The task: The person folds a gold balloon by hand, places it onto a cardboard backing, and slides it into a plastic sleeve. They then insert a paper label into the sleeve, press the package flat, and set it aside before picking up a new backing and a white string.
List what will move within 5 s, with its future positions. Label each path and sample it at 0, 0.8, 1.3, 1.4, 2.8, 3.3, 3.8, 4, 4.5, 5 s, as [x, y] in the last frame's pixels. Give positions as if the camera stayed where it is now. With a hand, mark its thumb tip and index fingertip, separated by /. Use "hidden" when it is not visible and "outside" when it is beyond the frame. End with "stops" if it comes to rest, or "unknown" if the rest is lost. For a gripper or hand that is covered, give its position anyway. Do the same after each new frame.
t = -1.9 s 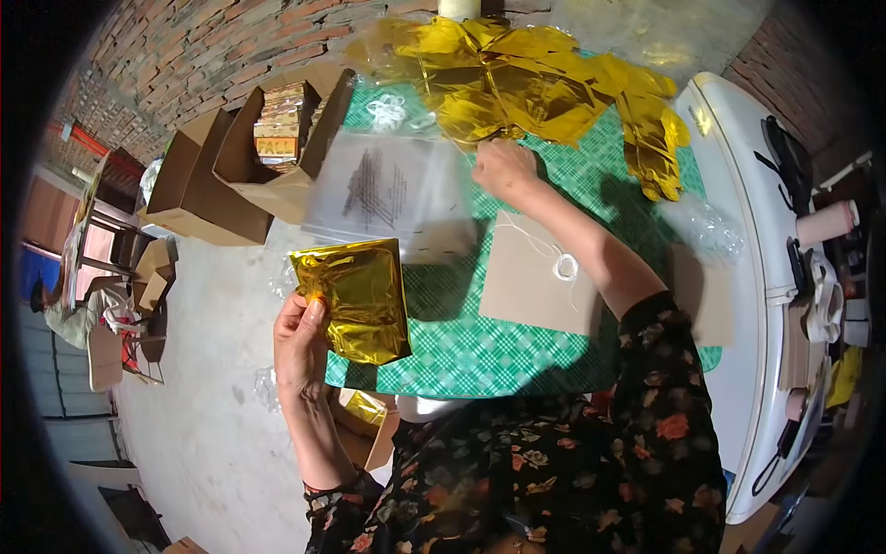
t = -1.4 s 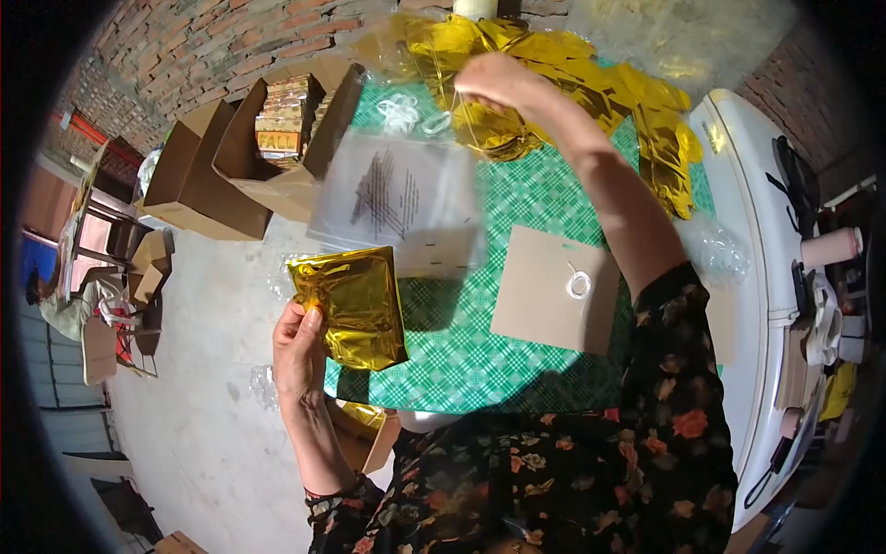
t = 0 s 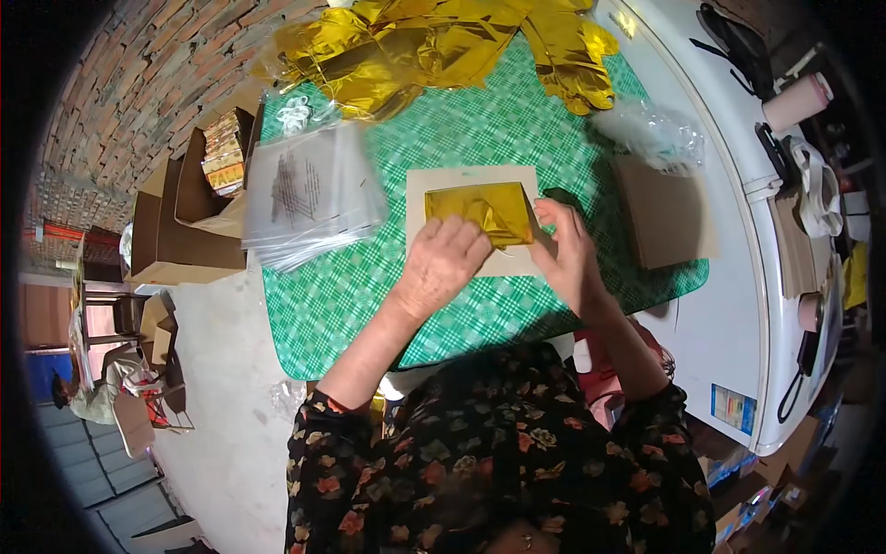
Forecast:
folded gold foil balloon: [479, 213] [484, 222] [487, 223] [487, 223] [472, 222] [482, 224] [503, 294] [504, 305] [511, 298] [508, 327]
cardboard backing card: [473, 220] [473, 220] [473, 220] [473, 220] [476, 225] [478, 226] [496, 295] [496, 304] [492, 300] [495, 325]
left hand: [474, 254]/[476, 246] [469, 212]/[466, 175] [475, 221]/[480, 180] [475, 221]/[481, 181] [469, 241]/[465, 193] [468, 210]/[466, 164] [478, 288]/[469, 243] [483, 299]/[473, 248] [520, 328]/[528, 280] [514, 353]/[525, 310]
right hand: [535, 243]/[537, 204] [522, 263]/[518, 222] [517, 261]/[516, 215] [516, 263]/[515, 216] [478, 242]/[483, 193] [552, 229]/[559, 189] [560, 366]/[559, 355] [570, 358]/[567, 345] [542, 370]/[541, 361] [517, 358]/[509, 337]

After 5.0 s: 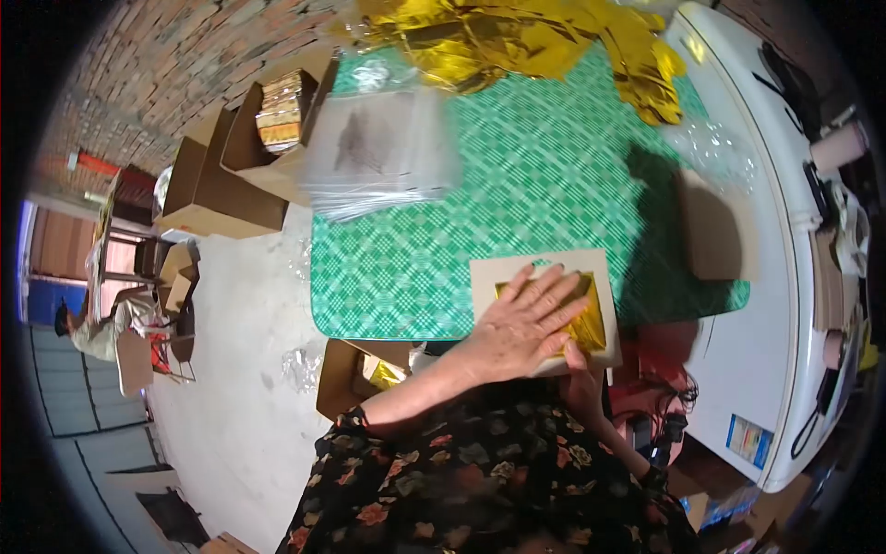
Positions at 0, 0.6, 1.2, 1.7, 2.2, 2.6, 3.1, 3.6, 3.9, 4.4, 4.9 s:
folded gold foil balloon: [565, 313] [558, 313] [562, 305] [639, 302] [656, 315] [661, 311] [701, 311] [689, 332] [658, 325] [604, 304] [654, 323]
cardboard backing card: [547, 313] [555, 309] [560, 299] [635, 296] [655, 310] [660, 308] [699, 308] [684, 324] [657, 320] [603, 302] [652, 320]
clear plastic sleeve: hidden [373, 145] [377, 146] [522, 170] [561, 188] [560, 181] [525, 351] [561, 199] [580, 183] [556, 175] [551, 176]
left hand: [569, 339]/[584, 298] [398, 154]/[379, 138] [383, 143]/[382, 146] [483, 168]/[472, 168] [558, 212]/[555, 204] [546, 293]/[562, 231] [456, 319]/[478, 312] [553, 178]/[550, 175] [576, 203]/[610, 171] [562, 218]/[568, 182] [565, 257]/[571, 215]
right hand: [568, 346]/[561, 325] [571, 343]/[568, 325] [578, 335]/[581, 312] [649, 338]/[654, 317] [664, 348]/[658, 330] [673, 341]/[670, 326] [678, 359]/[703, 338] [674, 373]/[691, 358] [655, 369]/[665, 352] [618, 337]/[624, 314] [652, 364]/[657, 346]

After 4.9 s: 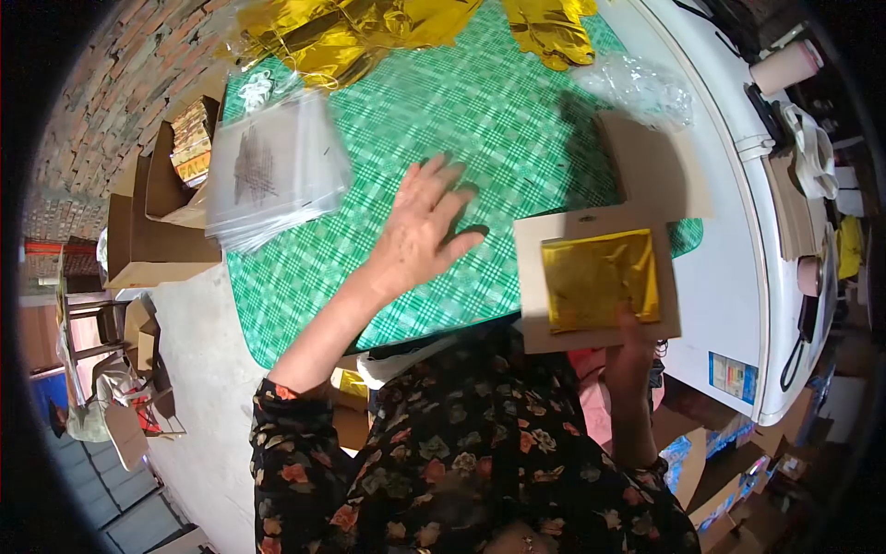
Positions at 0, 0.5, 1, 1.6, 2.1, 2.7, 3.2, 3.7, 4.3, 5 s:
folded gold foil balloon: [599, 281] [612, 290] [601, 290] [604, 289] [596, 273] [634, 284] [637, 292] [637, 282] [636, 297] [614, 318]
cardboard backing card: [597, 278] [609, 286] [598, 288] [602, 286] [593, 270] [633, 279] [634, 286] [634, 275] [633, 292] [611, 314]
clear plastic sleeve: [443, 152] [460, 190] [460, 191] [453, 188] [450, 189] [476, 225] [446, 229] [464, 162] [490, 208] [490, 214]
left hand: [476, 237]/[474, 190] [465, 270]/[478, 244] [463, 262]/[476, 234] [467, 273]/[471, 224] [471, 277]/[469, 224] [467, 297]/[474, 269] [415, 200]/[414, 225] [409, 129]/[417, 146] [444, 259]/[470, 234] [493, 288]/[490, 233]
right hand: [605, 325]/[607, 305] [633, 321]/[633, 300] [620, 319]/[629, 295] [628, 318]/[628, 301] [623, 293]/[616, 283] [652, 317]/[652, 297] [631, 343]/[657, 313] [659, 316]/[659, 298] [638, 347]/[643, 327] [637, 343]/[644, 320]

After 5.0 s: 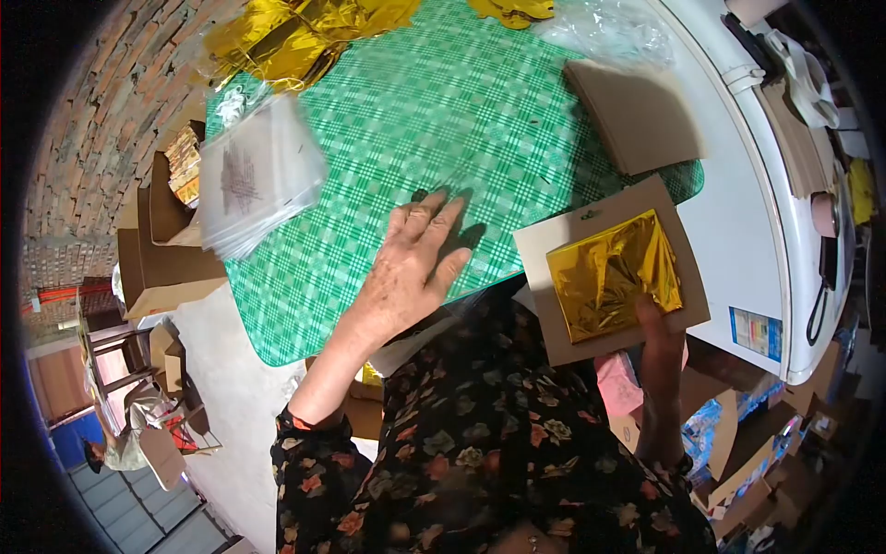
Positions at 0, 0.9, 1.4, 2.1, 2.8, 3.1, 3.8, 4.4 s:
folded gold foil balloon: [615, 276] [587, 255] [626, 262] [614, 287] [555, 281] [548, 255] [545, 224] [531, 220]
cardboard backing card: [611, 271] [584, 252] [622, 258] [610, 283] [555, 278] [545, 255] [542, 227] [527, 220]
clear plastic sleeve: [457, 180] [443, 187] [452, 198] [452, 199] [457, 188] [453, 170] [435, 142] [435, 146]
left hand: [470, 256]/[461, 199] [463, 268]/[460, 214] [481, 266]/[477, 231] [466, 259]/[473, 219] [474, 247]/[468, 230] [480, 213]/[470, 201] [474, 172]/[462, 167] [479, 186]/[468, 181]
right hand: [641, 301]/[649, 276] [618, 273]/[623, 249] [645, 298]/[648, 279] [642, 309]/[650, 284] [586, 293]/[584, 270] [580, 262]/[572, 234] [581, 220]/[565, 223] [560, 220]/[547, 211]

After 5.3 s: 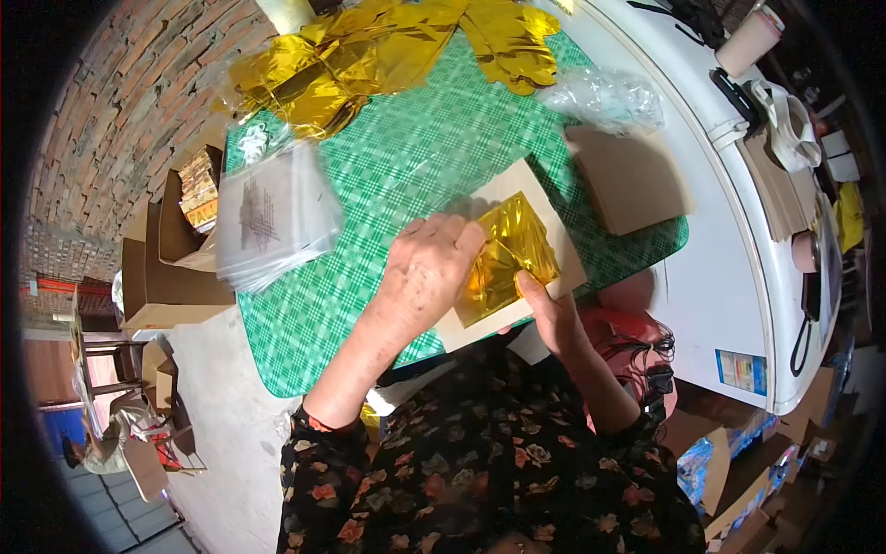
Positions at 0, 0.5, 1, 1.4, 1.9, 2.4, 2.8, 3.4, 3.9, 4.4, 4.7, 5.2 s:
folded gold foil balloon: [498, 259] [498, 270] [454, 311] [464, 353] [460, 349] [442, 323] [433, 317] [442, 315] [440, 294] [404, 272] [382, 261] [385, 261]
cardboard backing card: [496, 255] [494, 266] [450, 308] [460, 346] [456, 342] [442, 314] [434, 310] [442, 310] [436, 289] [401, 269] [382, 261] [385, 261]
clear plastic sleeve: [450, 222] [474, 233] [442, 291] [457, 334] [454, 336] [440, 308] [432, 305] [439, 305] [433, 285] [398, 265] [380, 258] [382, 259]
left hand: [471, 251]/[466, 242] [370, 278]/[364, 256] [403, 345]/[393, 307] [410, 376]/[407, 347] [401, 369]/[418, 372] [388, 357]/[381, 329] [384, 354]/[380, 329] [390, 356]/[388, 331] [388, 338]/[384, 317] [362, 317]/[355, 297] [339, 307]/[336, 288] [342, 306]/[338, 287]
right hand: [519, 276]/[517, 240] [523, 293]/[514, 270] [551, 324]/[509, 319] [531, 343]/[519, 355] [522, 337]/[530, 358] [574, 244]/[566, 243] [611, 116]/[605, 108] [599, 106]/[596, 111] [610, 159]/[610, 151] [517, 244]/[518, 235] [480, 347]/[473, 336] [453, 329]/[443, 317]

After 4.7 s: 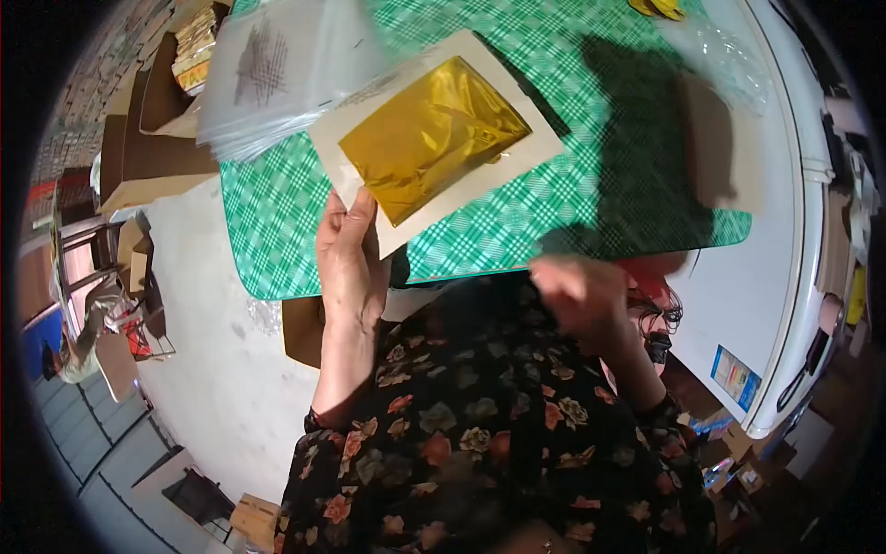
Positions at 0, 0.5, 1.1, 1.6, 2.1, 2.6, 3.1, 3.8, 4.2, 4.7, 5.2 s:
folded gold foil balloon: [435, 140] [439, 141] [468, 159] [497, 199] [500, 208] [495, 229] [494, 271] [492, 281] [501, 282] [484, 261] [494, 260]
cardboard backing card: [435, 140] [439, 141] [467, 156] [490, 193] [493, 202] [492, 224] [488, 265] [484, 270] [492, 260] [477, 243] [491, 239]
clear plastic sleeve: [432, 136] [436, 137] [466, 151] [490, 191] [493, 200] [492, 222] [488, 265] [484, 273] [491, 267] [477, 250] [491, 246]
clear plastic straw: hidden hidden hidden [589, 200] [581, 204] [564, 201] [561, 242] [561, 254] [569, 254] [550, 223] [560, 208]
left hand: [362, 192]/[359, 165] [367, 191]/[362, 163] [391, 200]/[389, 169] [424, 236]/[418, 199] [429, 248]/[420, 205] [425, 272]/[418, 232] [420, 306]/[414, 266] [430, 328]/[430, 293] [433, 317]/[445, 307] [427, 298]/[439, 312] [442, 299]/[454, 302]
right hand: [537, 281]/[537, 267] [485, 239]/[475, 221] [619, 265]/[622, 262] [598, 206]/[605, 201] [592, 217]/[601, 202] [599, 251]/[617, 219] [578, 311]/[553, 311] [558, 321]/[543, 310] [560, 320]/[549, 313] [532, 330]/[566, 283] [486, 329]/[503, 284]

